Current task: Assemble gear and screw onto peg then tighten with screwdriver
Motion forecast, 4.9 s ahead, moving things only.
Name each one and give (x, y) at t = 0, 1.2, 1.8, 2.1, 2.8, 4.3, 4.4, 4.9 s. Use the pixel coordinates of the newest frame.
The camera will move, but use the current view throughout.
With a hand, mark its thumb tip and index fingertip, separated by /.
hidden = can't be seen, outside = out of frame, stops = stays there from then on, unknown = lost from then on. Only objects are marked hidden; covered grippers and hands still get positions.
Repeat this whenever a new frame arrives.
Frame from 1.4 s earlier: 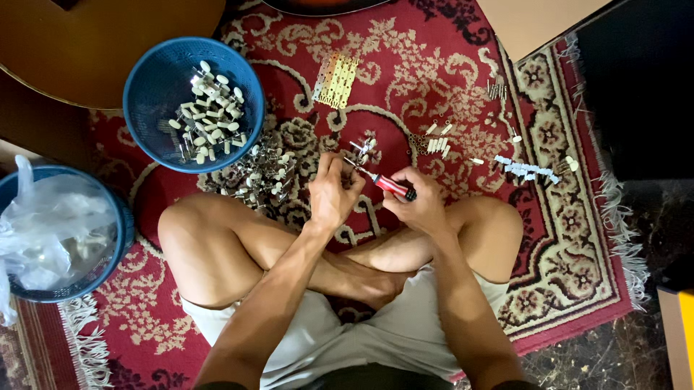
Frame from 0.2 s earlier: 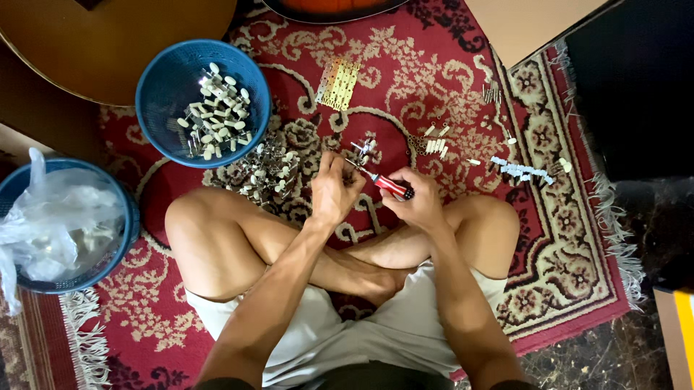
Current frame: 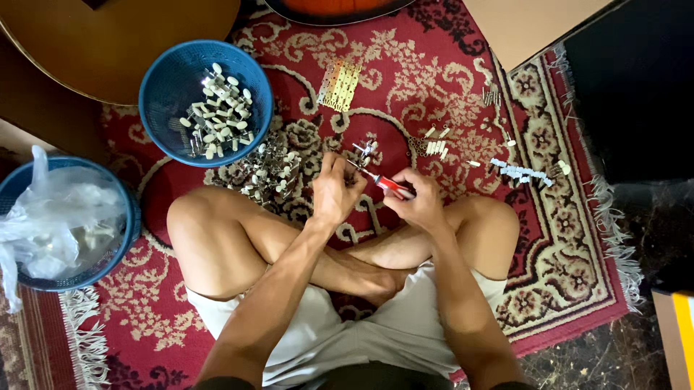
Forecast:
red flag-pattern screwdriver: (387, 184) (386, 185) (382, 185) (379, 187) (373, 187) stops
left hand: (356, 177)/(351, 175) (356, 177)/(351, 177) (356, 176)/(355, 164) (355, 172)/(358, 161) (355, 166)/(363, 153) (349, 169)/(367, 155) stops
right hand: (383, 195)/(393, 184) (385, 194)/(392, 184) (380, 192)/(374, 172) (375, 192)/(365, 172) (374, 188)/(362, 169) (369, 188)/(363, 170) stops

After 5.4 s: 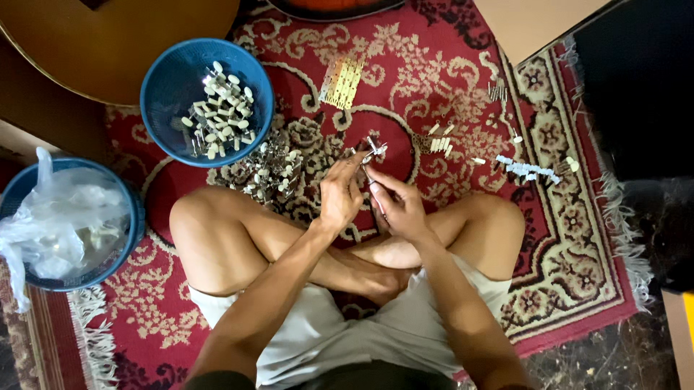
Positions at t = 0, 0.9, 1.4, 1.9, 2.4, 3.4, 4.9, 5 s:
red flag-pattern screwdriver: (375, 193) (377, 197) (385, 177) (392, 176) stops
metal guitar tuner plate with white knobs: (370, 155) (369, 156) (349, 142) (360, 145) (377, 156) (355, 170) (375, 155) (377, 152)
left hand: (349, 173)/(367, 157) (348, 173)/(368, 157) (344, 161)/(348, 148) (351, 159)/(354, 147) (375, 171)/(375, 160) (355, 183)/(356, 170) (373, 166)/(371, 156) (375, 164)/(373, 154)
right hand: (372, 186)/(367, 168) (374, 184)/(368, 167) (380, 186)/(379, 171) (385, 164)/(381, 154) (383, 169)/(381, 166) (395, 169)/(387, 177) (579, 170)/(585, 166) (573, 168)/(581, 165)

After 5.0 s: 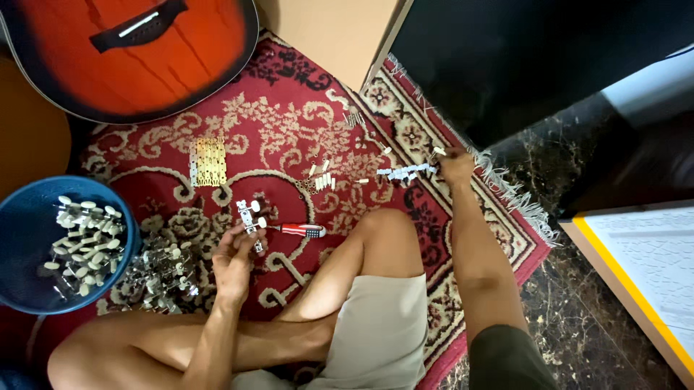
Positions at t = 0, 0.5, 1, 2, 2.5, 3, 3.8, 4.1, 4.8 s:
metal guitar tuner plate with white knobs: (249, 223) (248, 225) (244, 228) (249, 229) (254, 230) (250, 232) (251, 235) (249, 233) (241, 246)
tuning peg with white knob: hidden (449, 153) (346, 179) (296, 229) (269, 257) (265, 251) (259, 260) hidden hidden
left hand: (252, 235)/(247, 226) (252, 236)/(248, 227) (261, 248)/(246, 225) (261, 253)/(252, 226) (261, 257)/(254, 231) (260, 258)/(249, 227) (261, 258)/(253, 231) (264, 261)/(250, 231) (242, 239)/(254, 250)
right hand: (437, 158)/(442, 153) (445, 157)/(443, 152) (338, 182)/(344, 167) (264, 247)/(256, 240) (275, 245)/(267, 246) (261, 253)/(254, 243) (256, 260)/(256, 256) (259, 254)/(250, 249) (255, 266)/(254, 265)

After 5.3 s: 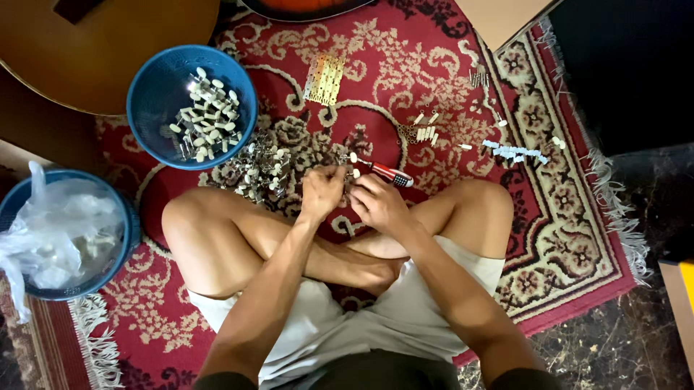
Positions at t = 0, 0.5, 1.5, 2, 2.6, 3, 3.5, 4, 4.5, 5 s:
metal guitar tuner plate with white knobs: (345, 171) (350, 168) (369, 156) (367, 152) (364, 152) (364, 151) (363, 153) (364, 151) (367, 153) (371, 153)
left hand: (343, 172)/(345, 177) (349, 163)/(358, 174) (364, 185)/(361, 158) (363, 183)/(361, 157) stops
right hand: (352, 194)/(350, 194) (358, 190)/(358, 180) (374, 172)/(373, 184) (374, 177)/(373, 183) (374, 178)/(372, 174) (380, 165)/(375, 178) (373, 176)/(369, 188) (373, 180)/(376, 176) (371, 177)/(373, 171) (377, 173)/(370, 190)

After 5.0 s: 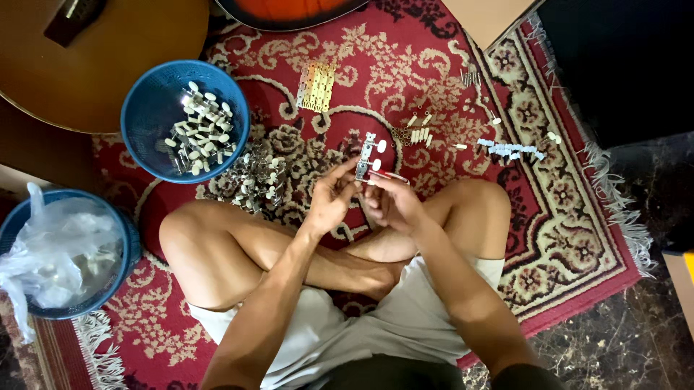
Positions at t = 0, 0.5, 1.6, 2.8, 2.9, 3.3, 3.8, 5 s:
metal guitar tuner plate with white knobs: (365, 158) (365, 158) (350, 151) (357, 152) (354, 152) (348, 156) (351, 169) (353, 171)
tuning peg with white knob: (370, 183) (370, 181) (365, 170) (372, 169) (370, 170) (360, 166) (364, 178) (368, 178)
left hand: (355, 185)/(357, 161) (355, 185)/(357, 161) (353, 179)/(347, 154) (363, 179)/(355, 155) (361, 179)/(355, 157) (345, 166)/(347, 158) (349, 177)/(353, 167) (354, 177)/(356, 169)
right hand: (372, 177)/(366, 195) (368, 185)/(367, 190) (381, 172)/(379, 173) (441, 98)/(442, 92) (437, 100)/(441, 95) (395, 143)/(399, 141) (369, 191)/(368, 187) (364, 193)/(364, 189)

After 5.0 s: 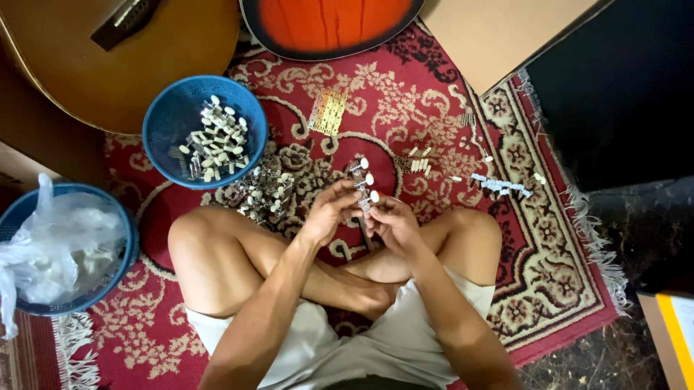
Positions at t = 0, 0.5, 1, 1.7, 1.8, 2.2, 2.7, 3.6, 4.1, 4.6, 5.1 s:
metal guitar tuner plate with white knobs: (361, 188) (357, 187) (356, 186) (337, 175) (337, 173) (326, 169) (329, 173) (331, 174) stops
tuning peg with white knob: (374, 196) (372, 197) (370, 195) (354, 180) (355, 179) (344, 173) (347, 179) (350, 181) stops
left hand: (362, 193)/(364, 186) (360, 192)/(359, 187) (356, 191)/(355, 185) (338, 179)/(335, 177) (338, 179)/(336, 175) (328, 174)/(325, 172) (331, 179)/(329, 176) (334, 180)/(331, 178) (334, 181)/(331, 178) (338, 188)/(336, 181) (338, 188)/(336, 181)
right hand: (369, 210)/(369, 206) (364, 213)/(371, 206) (362, 211)/(369, 202) (419, 144)/(419, 140) (420, 142)/(419, 138) (368, 178)/(370, 176) (368, 183)/(371, 179) (366, 186)/(372, 181) (373, 181)/(374, 174) (351, 196)/(352, 194) (349, 199)/(347, 201)

